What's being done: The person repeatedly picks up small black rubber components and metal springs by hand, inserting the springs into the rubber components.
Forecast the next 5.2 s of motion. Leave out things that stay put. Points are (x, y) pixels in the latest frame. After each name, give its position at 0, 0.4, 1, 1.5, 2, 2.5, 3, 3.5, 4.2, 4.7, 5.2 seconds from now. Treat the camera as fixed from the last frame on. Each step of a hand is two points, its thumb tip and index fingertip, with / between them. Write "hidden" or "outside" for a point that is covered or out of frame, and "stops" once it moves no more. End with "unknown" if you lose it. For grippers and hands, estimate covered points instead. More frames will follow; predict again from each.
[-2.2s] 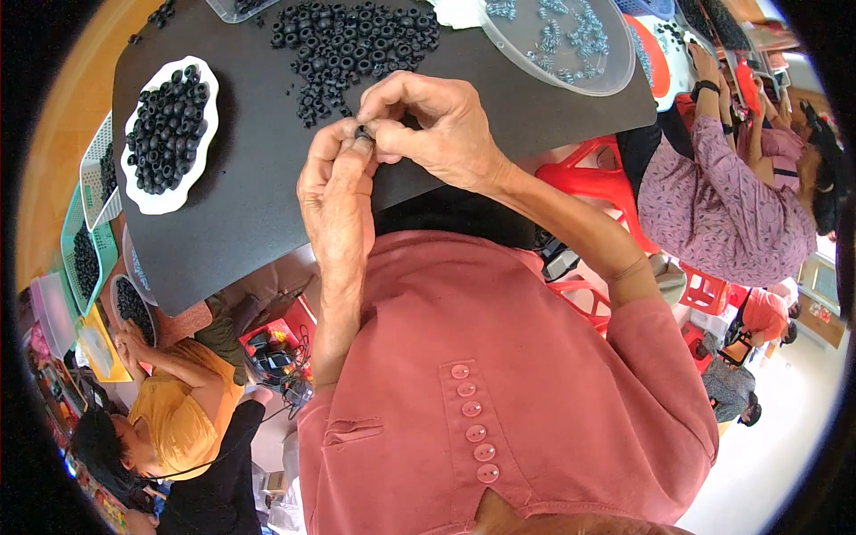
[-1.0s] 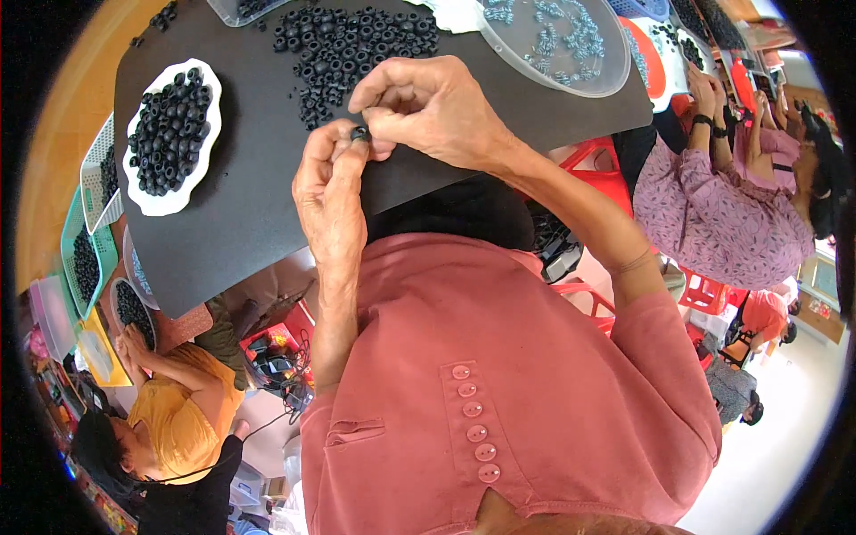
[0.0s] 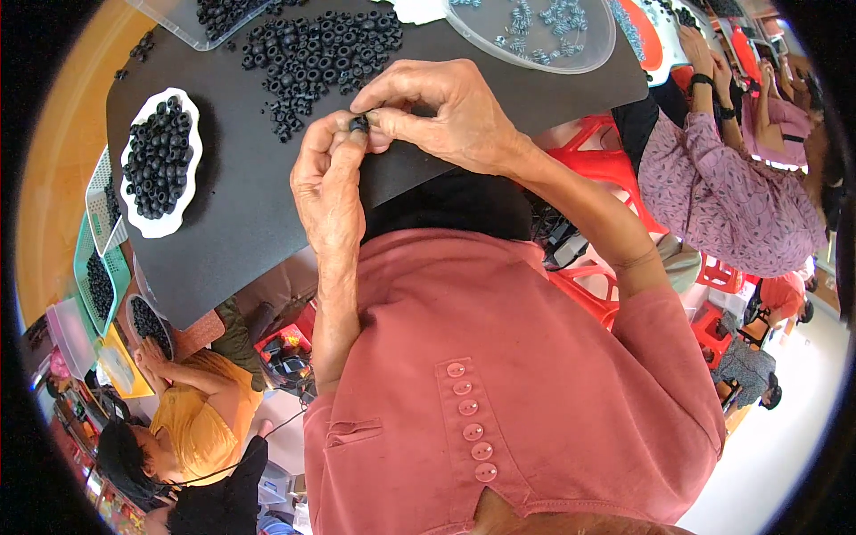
black rubber component: (358, 123) (359, 122) (362, 121) (360, 113) (366, 118) (364, 115) (363, 111) (350, 102) hidden hidden (356, 115)
left hand: (354, 135)/(360, 113) (356, 133)/(359, 113) (358, 128)/(361, 113) (351, 121)/(360, 103) (354, 123)/(367, 109) (354, 121)/(365, 107) (346, 120)/(356, 106) (348, 113)/(353, 101) (370, 130)/(368, 113) (376, 142)/(389, 141) (348, 123)/(365, 111)
right hand: (376, 116)/(364, 111) (374, 118)/(359, 111) (377, 119)/(365, 111) (377, 127)/(359, 102) (376, 129)/(356, 106) (373, 127)/(355, 103) (368, 130)/(353, 96) (371, 116)/(352, 83) (364, 111)/(389, 114) (374, 125)/(399, 130) (371, 111)/(376, 93)

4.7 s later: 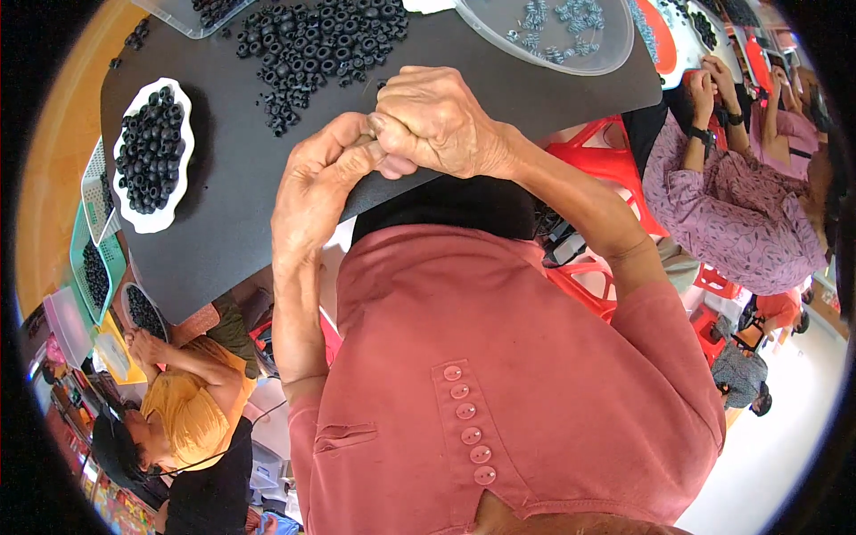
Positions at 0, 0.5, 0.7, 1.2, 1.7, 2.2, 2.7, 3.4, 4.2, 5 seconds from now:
black rubber component: hidden (355, 111) (356, 107) (369, 108) (361, 107) (365, 100) (365, 97) (351, 90) (353, 88) (361, 94)
left hand: (375, 141)/(389, 140) (346, 120)/(364, 107) (345, 119)/(361, 104) (344, 113)/(373, 112) (342, 105)/(370, 105) (344, 93)/(374, 94) (344, 93)/(370, 100) (346, 97)/(354, 82) (342, 97)/(354, 82) (338, 95)/(365, 91)
right hand: (374, 124)/(400, 129) (371, 109)/(376, 89) (368, 129)/(345, 88) (364, 135)/(357, 96) (364, 124)/(354, 88) (365, 111)/(355, 80) (364, 109)/(355, 79) (374, 91)/(354, 72) (369, 96)/(352, 71) (360, 113)/(348, 80)

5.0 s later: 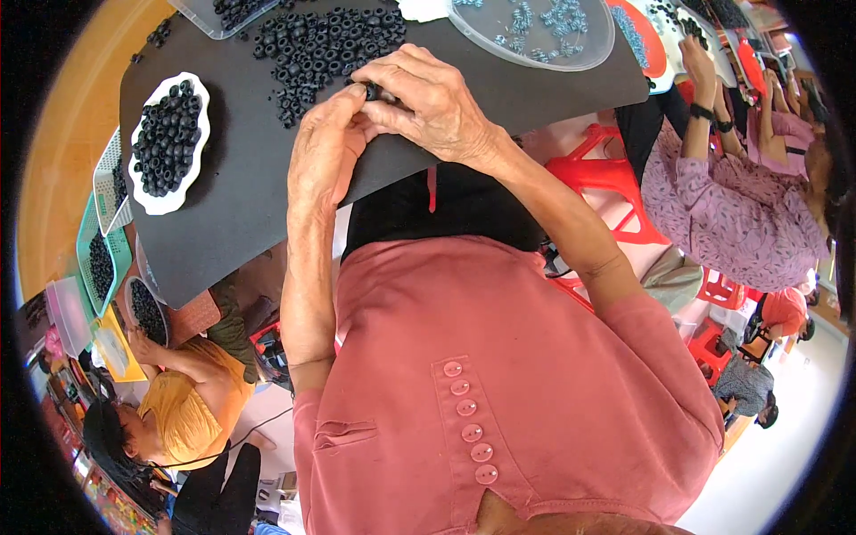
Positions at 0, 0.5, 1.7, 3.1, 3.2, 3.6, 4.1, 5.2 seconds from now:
left hand: (351, 91)/(376, 90) (351, 84)/(377, 84) (363, 102)/(351, 83) (355, 94)/(374, 84) (354, 95)/(376, 85) (364, 94)/(386, 83) (354, 87)/(382, 81) (375, 98)/(376, 81)
right hand: (371, 108)/(360, 76) (374, 102)/(366, 77) (374, 89)/(365, 78) (378, 105)/(361, 72) (377, 105)/(363, 71) (381, 107)/(367, 72) (381, 99)/(368, 64) (390, 91)/(381, 78)

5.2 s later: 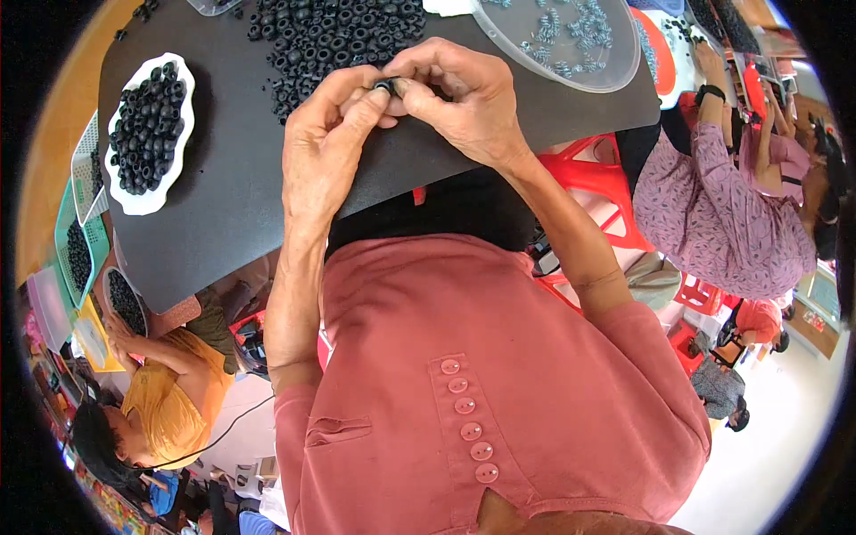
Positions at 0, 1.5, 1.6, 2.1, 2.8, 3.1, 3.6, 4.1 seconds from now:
black rubber component: (384, 87) (342, 98) (310, 108) (307, 113) (335, 111) (347, 120) (328, 117) (339, 111)
small blue metal spring: hidden hidden (359, 78) (360, 81) (339, 102) (334, 107) (328, 114) (340, 108)
left hand: (382, 97)/(385, 77) (340, 106)/(353, 91) (305, 117)/(321, 96) (300, 121)/(313, 103) (338, 118)/(345, 102) (344, 117)/(347, 97) (323, 124)/(334, 106) (339, 121)/(345, 102)
right hand: (400, 89)/(391, 75) (401, 91)/(392, 74) (398, 95)/(390, 80) (375, 82)/(365, 67) (357, 106)/(337, 95) (362, 110)/(342, 103) (441, 61)/(426, 42) (393, 93)/(393, 76)

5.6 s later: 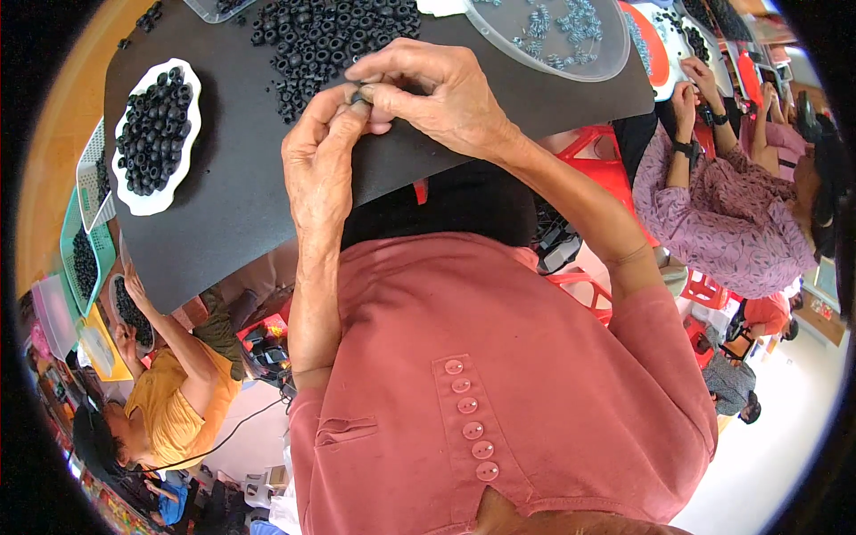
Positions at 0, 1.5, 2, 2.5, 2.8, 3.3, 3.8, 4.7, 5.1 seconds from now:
black rubber component: hidden hidden hidden hidden (345, 2) (353, 67) (386, 73) (421, 92) (398, 97)
left hand: (357, 108)/(368, 90) (317, 103)/(340, 91) (330, 99)/(357, 99) (342, 97)/(372, 97) (346, 100)/(375, 100) (335, 75)/(347, 63) (361, 78)/(380, 65) (401, 94)/(411, 78) (389, 102)/(402, 85)
right hand: (375, 99)/(356, 82) (361, 112)/(356, 83) unknown

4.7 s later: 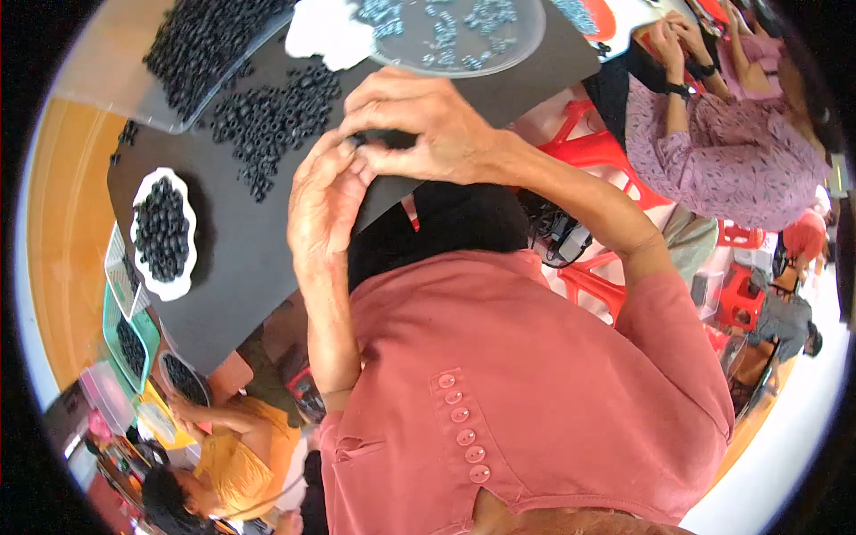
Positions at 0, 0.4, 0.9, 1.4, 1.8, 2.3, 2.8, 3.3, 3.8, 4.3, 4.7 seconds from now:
black rubber component: (356, 139) (342, 149) (339, 149) (339, 153) (345, 152) (346, 150) (347, 146) (348, 152) (348, 187) (334, 186) (325, 177)
small blue metal spring: hidden hidden hidden hidden hidden hidden (350, 74) (348, 131) (349, 185) (334, 183) hidden
left hand: (342, 146)/(349, 128) (336, 156)/(343, 136) (330, 160)/(339, 140) (333, 161)/(338, 144) (339, 159)/(346, 144) (340, 158)/(346, 139) (340, 157)/(346, 139) (343, 151)/(352, 132) (345, 194)/(352, 181) (332, 193)/(336, 176) (324, 184)/(325, 161)
right hand: (368, 152)/(344, 132) (436, 26)/(427, 20) (445, 51)/(426, 49) (438, 8)/outside (409, 30)/(401, 19) (412, 25)/(398, 18) (369, 76)/(347, 68) (365, 149)/(342, 143) (321, 128)/(310, 122) (309, 143)/(296, 138) (336, 170)/(318, 172)

